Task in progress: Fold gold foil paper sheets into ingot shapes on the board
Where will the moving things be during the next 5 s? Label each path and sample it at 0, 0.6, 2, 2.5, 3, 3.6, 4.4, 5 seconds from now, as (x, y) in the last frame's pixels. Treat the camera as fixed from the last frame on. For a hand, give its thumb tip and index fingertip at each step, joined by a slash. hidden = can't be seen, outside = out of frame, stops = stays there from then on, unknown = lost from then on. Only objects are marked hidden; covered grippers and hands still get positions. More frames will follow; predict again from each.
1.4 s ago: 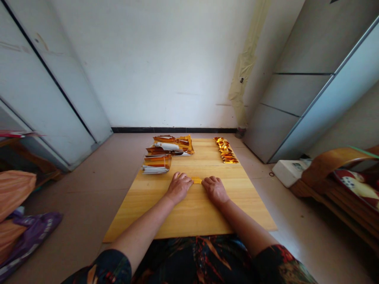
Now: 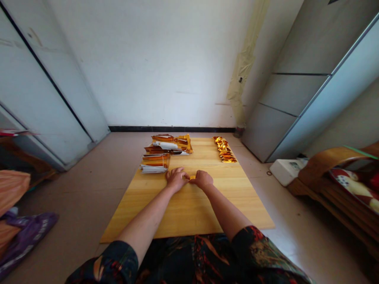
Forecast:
left hand: (188, 180)/(188, 179) (187, 180)/(188, 180) (187, 181)/(189, 179) (184, 180)/(188, 179) (182, 182)/(187, 179) (188, 183)/(188, 180) (188, 174)/(190, 170) (188, 176)/(192, 173)
right hand: (190, 182)/(196, 177) (198, 183)/(197, 180) (197, 182)/(196, 180) (202, 183)/(199, 181) (206, 183)/(203, 182) (197, 180)/(196, 181) (196, 179)/(197, 181) (194, 179)/(195, 181)

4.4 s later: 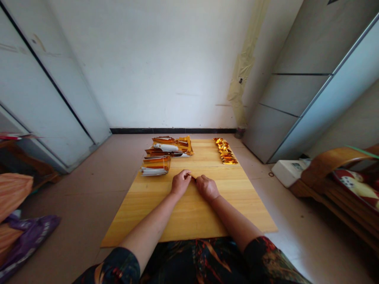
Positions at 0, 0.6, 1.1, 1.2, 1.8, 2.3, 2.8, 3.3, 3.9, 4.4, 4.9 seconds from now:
left hand: (189, 176)/(191, 172) (189, 178)/(193, 175) (191, 179)/(191, 170) (190, 179)/(190, 169) (188, 179)/(189, 167) (190, 179)/(189, 169) (193, 180)/(193, 185) (192, 180)/(192, 184) (195, 181)/(193, 185) (195, 183)/(193, 187) (197, 180)/(196, 184)

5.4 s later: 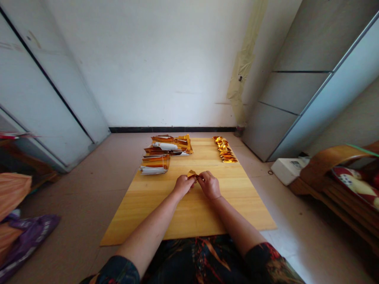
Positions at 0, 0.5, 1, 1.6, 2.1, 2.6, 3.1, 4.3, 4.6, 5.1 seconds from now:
gold foil paper ingot: (194, 175) (194, 176) (195, 177) (195, 176) (196, 176) (196, 176) (198, 175) (233, 161) (232, 160) (231, 164)
right hand: (200, 177)/(199, 178) (200, 175)/(199, 178) (202, 176)/(201, 179) (201, 177)/(200, 177) (201, 176)/(200, 179) (203, 177)/(202, 177) (207, 174)/(205, 177) (236, 162)/(236, 164) (235, 161)/(235, 162) (233, 167)/(232, 166)

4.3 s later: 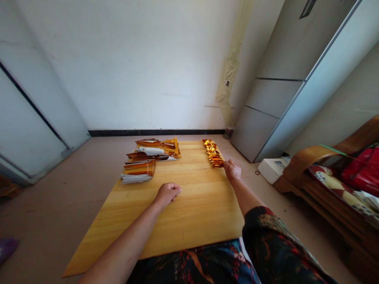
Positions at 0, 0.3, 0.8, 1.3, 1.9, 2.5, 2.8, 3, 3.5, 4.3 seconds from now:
left hand: (181, 189)/(180, 191) (181, 189)/(180, 192) (181, 189)/(181, 192) (181, 189)/(180, 191) (180, 189)/(180, 192) (153, 176)/(156, 173) (143, 179)/(141, 184) (143, 181)/(141, 185) (142, 174)/(141, 178) (138, 174)/(139, 177)
right hand: (224, 165)/(224, 166) (224, 164)/(224, 165) (221, 170)/(220, 169) (215, 169)/(217, 168) (216, 172)/(218, 170) (186, 187)/(188, 190) (180, 188)/(183, 191) stops

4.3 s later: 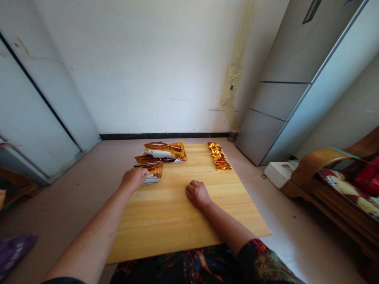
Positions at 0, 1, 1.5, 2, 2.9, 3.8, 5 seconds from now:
white-backed gold foil sheet: (150, 175) (145, 160) (185, 183) (185, 193) (185, 187) (187, 188) (184, 188)
left hand: (147, 175)/(148, 178) (145, 161)/(146, 161) (175, 178)/(172, 176) (171, 184)/(175, 177) (188, 199)/(192, 199) (182, 187)/(182, 189) (181, 197)/(182, 193)
right hand: (187, 189)/(189, 192) (188, 189)/(189, 192) (192, 189)/(185, 182) (196, 190)/(196, 176) (203, 199)/(198, 187) (193, 187)/(191, 189) (192, 184)/(192, 182)

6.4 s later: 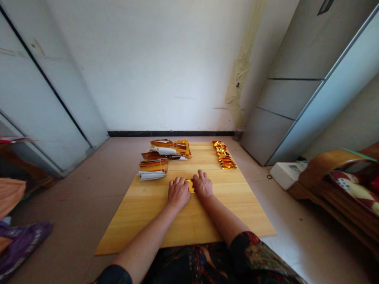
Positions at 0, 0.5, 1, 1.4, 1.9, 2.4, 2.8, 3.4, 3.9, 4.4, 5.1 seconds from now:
white-backed gold foil sheet: (191, 185) (193, 186) (194, 185) (192, 188) (191, 185) (191, 186) (193, 186) (195, 181) (194, 173) stops
left hand: (188, 189)/(189, 187) (188, 190)/(193, 184) (186, 191)/(192, 183) (186, 190)/(192, 183) (183, 192)/(191, 184) (183, 192)/(190, 184) (182, 192)/(191, 184) (187, 185)/(195, 179) (186, 178)/(192, 175) (191, 177)/(193, 176) (191, 177)/(191, 179)
right hand: (194, 181)/(195, 180) (195, 181)/(196, 181) (206, 177)/(205, 173) (194, 187)/(191, 186) (192, 190)/(193, 188) (191, 192)/(194, 188) (203, 192)/(202, 188) (199, 185)/(196, 178) (200, 176)/(197, 170) (199, 179)/(197, 171) (200, 177)/(199, 181)

